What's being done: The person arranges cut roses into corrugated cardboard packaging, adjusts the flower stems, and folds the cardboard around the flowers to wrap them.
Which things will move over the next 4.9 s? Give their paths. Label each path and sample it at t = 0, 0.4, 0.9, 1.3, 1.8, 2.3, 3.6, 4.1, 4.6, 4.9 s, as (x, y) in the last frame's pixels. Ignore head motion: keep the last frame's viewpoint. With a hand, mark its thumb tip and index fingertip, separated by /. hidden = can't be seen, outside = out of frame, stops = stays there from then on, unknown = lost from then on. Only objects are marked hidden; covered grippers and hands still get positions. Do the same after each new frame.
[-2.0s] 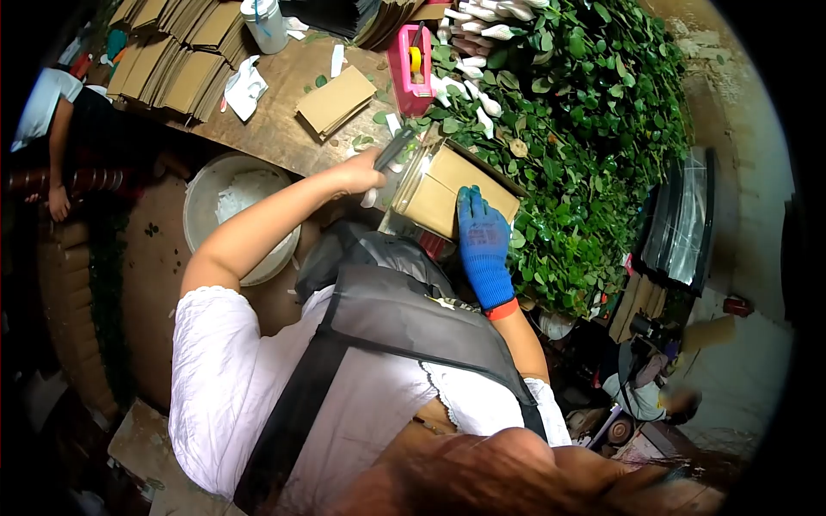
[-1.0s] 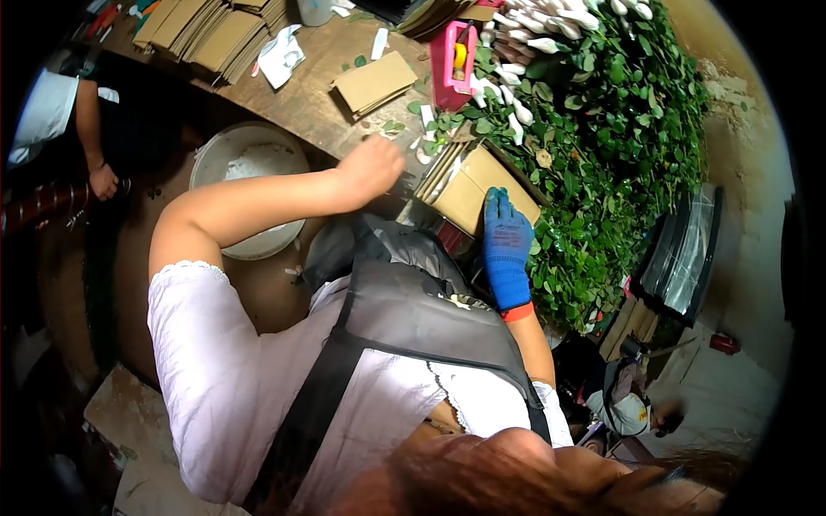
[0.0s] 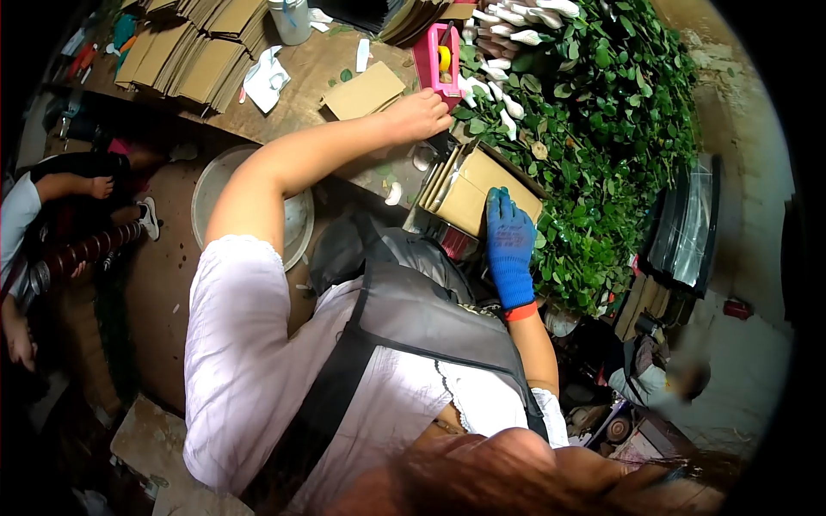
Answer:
cardboard-wrapped bunch of pink roses: (484, 193) (488, 194) (506, 204) (502, 210) (501, 209) (496, 203) (496, 203) (498, 209) (487, 200) (481, 201)
black and silver stapler: hidden hidden (525, 231) (560, 222) (514, 244) (510, 209) hidden (404, 166) stops
left hand: (434, 123)/(437, 119) (410, 131)/(420, 120) (491, 234)/(512, 194) (492, 239)/(522, 197) (495, 237)/(520, 198) (523, 245)/(510, 192) (440, 111)/(429, 115) (491, 189)/(463, 189) (445, 90)/(426, 85) (465, 91)/(459, 104)
right hand: (501, 218)/(498, 189) (498, 223)/(503, 197) (514, 254)/(547, 222) (545, 233)/(557, 220) (514, 271)/(533, 250) (524, 264)/(541, 233) (552, 246)/(560, 226) (540, 229)/(542, 209) (533, 207)/(532, 185) (515, 180)/(498, 178)

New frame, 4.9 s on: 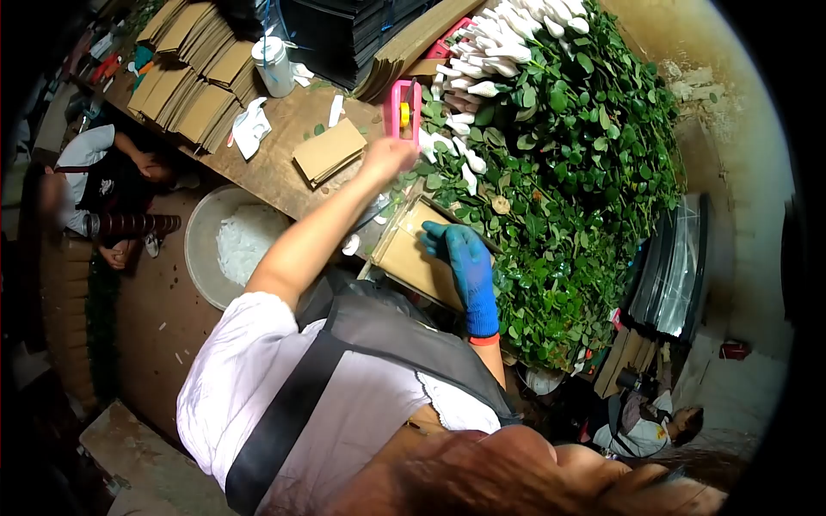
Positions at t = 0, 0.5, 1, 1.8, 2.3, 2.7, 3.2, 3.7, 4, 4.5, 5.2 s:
cardboard-wrapped bunch of pink roses: (423, 254) (422, 255) (437, 257) (444, 262) (444, 262) (444, 262) (512, 304) (491, 480) outside outside outside
left hand: (417, 147)/(412, 159) (404, 155)/(405, 174) (409, 161)/(407, 170) (519, 251)/(534, 235) (346, 220)/(344, 211) (348, 247)/(350, 239) (429, 317)/(462, 273) (436, 476)/(482, 469) outside outside outside
right hand: (449, 233)/(434, 231) (433, 222)/(420, 227) (427, 224)/(413, 226) (448, 309)/(435, 308) (440, 323)/(438, 311) (374, 268)/(391, 256) (513, 399)/(511, 380) (492, 506)/(504, 491) outside outside outside

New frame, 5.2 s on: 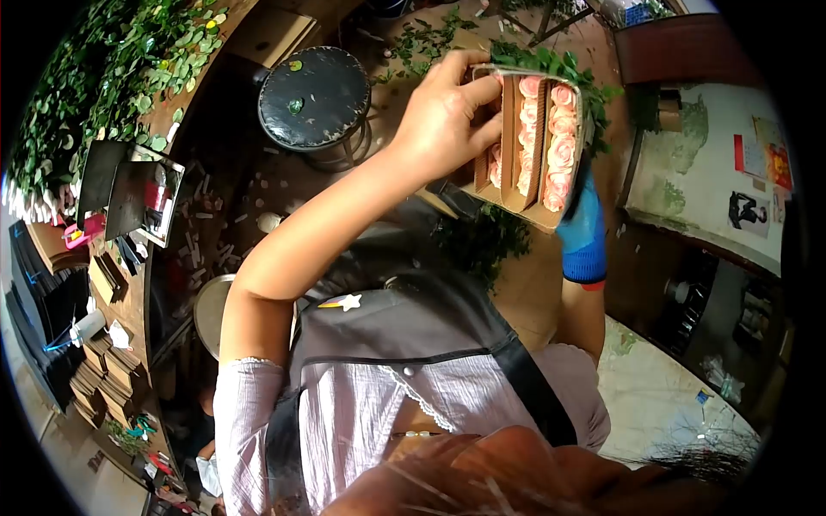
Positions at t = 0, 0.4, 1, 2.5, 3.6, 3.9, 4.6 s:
cardboard-wrapped bunch of pink roses: (527, 142) (517, 150) (476, 104) hidden hidden hidden hidden
long corrugated cardboard sheet: hidden hidden hidden (257, 39) (331, 32) (178, 45) (35, 216)
left hand: (494, 118)/(497, 89) (313, 241)/(304, 236) (280, 341)/(276, 346) (98, 196)/(88, 191) (115, 156)/(112, 158) (137, 95)/(112, 90) (58, 210)/(66, 198)
right hand: (576, 154)/(556, 137) (544, 163)/(540, 165) (416, 145)/(411, 140) (257, 40)/(277, 30) outside outside unknown

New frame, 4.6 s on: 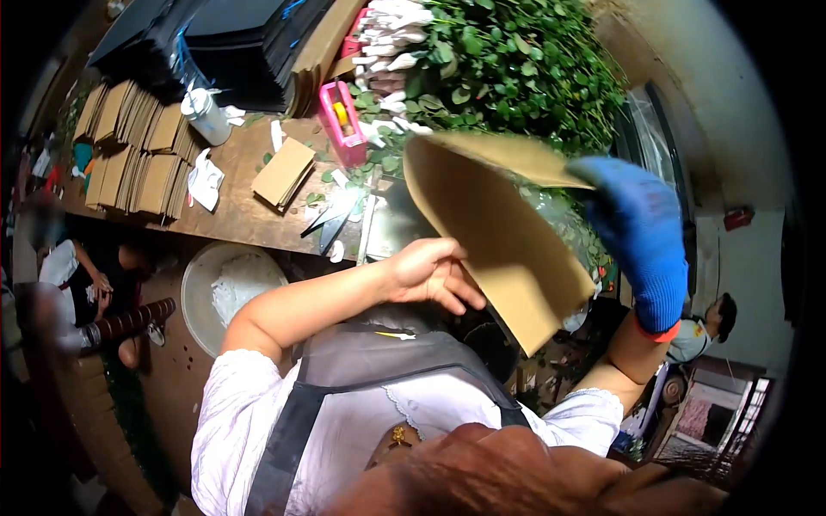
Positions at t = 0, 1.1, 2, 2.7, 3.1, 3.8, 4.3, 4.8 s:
long corrugated cardboard sheet: (484, 219) (417, 229) (425, 212) (433, 216) (420, 224) (420, 220) (420, 227) (421, 229)
small cardboard insert: hidden hidden hidden (329, 205) (398, 231) (408, 225) (400, 232) (397, 230)
left hand: (463, 243)/(480, 277) (404, 250)/(413, 209) (396, 240)/(406, 209) (401, 238)/(400, 220) (391, 242)/(397, 224) (383, 251)/(385, 231) (384, 250)/(395, 227) (387, 249)/(397, 226)
right hand: (595, 194)/(591, 171) (438, 198)/(438, 166) (338, 233)/(321, 207) (339, 215)/(330, 197) (401, 229)/(412, 242) (401, 260)/(397, 249) (499, 138)/(496, 129) (526, 166)/(521, 152)

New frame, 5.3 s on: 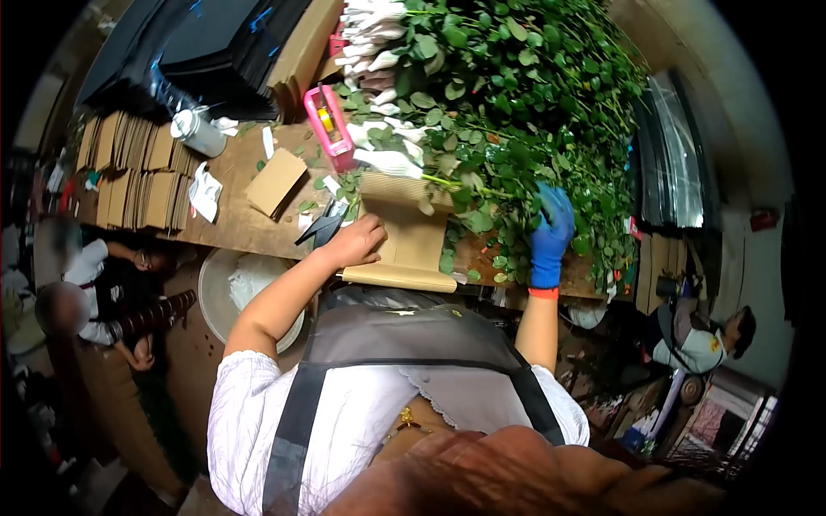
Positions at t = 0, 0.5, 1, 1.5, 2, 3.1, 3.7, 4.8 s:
rose stem with white bud sleeve: (471, 187) (460, 232) (461, 244) (496, 167) hidden hidden hidden hidden
rose stem with white bud sleeve: hidden hidden hidden hidden (454, 165) (501, 155) (441, 263) (446, 268)
left hand: (377, 256)/(383, 236) (427, 247)/(432, 206) (430, 257)/(436, 223) (385, 243)/(388, 229) (382, 251)/(384, 236) (382, 251)/(384, 236) (383, 259)/(383, 248) (379, 262)/(381, 253)
right hand: (539, 204)/(537, 188) (505, 242)/(495, 224) (492, 249)/(481, 226) (547, 208)/(537, 181) (497, 178)/(488, 163) (565, 173)/(557, 145) (471, 267)/(469, 261) (558, 184)/(561, 162)

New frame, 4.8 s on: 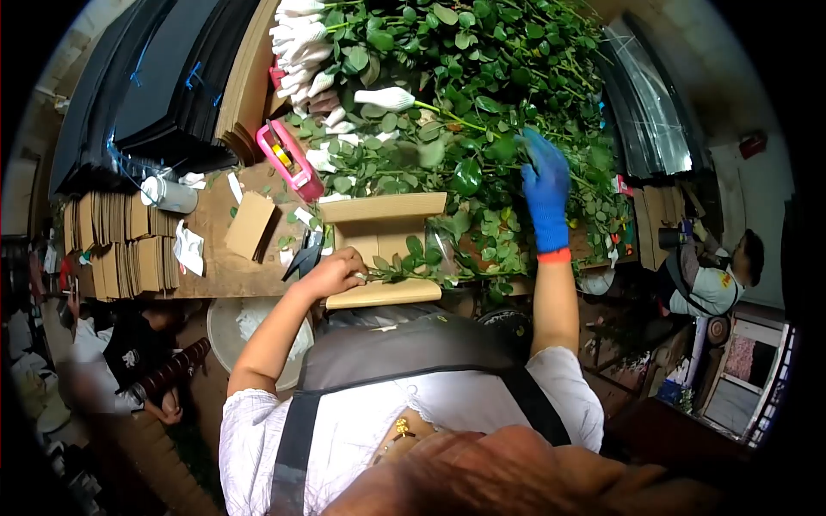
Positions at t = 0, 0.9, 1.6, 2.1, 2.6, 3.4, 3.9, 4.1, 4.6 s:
rose stem with white bud sleeve: (465, 123) (428, 259) (429, 258) hidden hidden hidden hidden hidden hidden
rose stem with white bud sleeve: hidden (403, 151) (439, 238) (437, 242) hidden hidden hidden hidden hidden
rose stem with white bud sleeve: hidden hidden hidden (419, 161) (436, 236) (439, 239) hidden hidden hidden
rose stem with white bud sleeve: hidden hidden hidden hidden hidden hidden (434, 149) (426, 186) hidden
leafy rose stem with sleeved bud: hidden hidden hidden hidden hidden hidden hidden (425, 158) (421, 108)
left hand: (363, 283)/(363, 273) (364, 268)/(364, 259) (365, 261)/(356, 233) (365, 264)/(366, 238) (361, 251)/(354, 238) (364, 253)/(367, 231) (364, 244)/(360, 232) stops
right hand: (524, 164)/(522, 140) (443, 154)/(440, 143) (483, 245)/(472, 236) (444, 156)/(436, 142) (490, 230)/(471, 220) (485, 179)/(483, 165) (494, 149)/(487, 133) (480, 175)/(477, 169) (475, 116)/(467, 102)

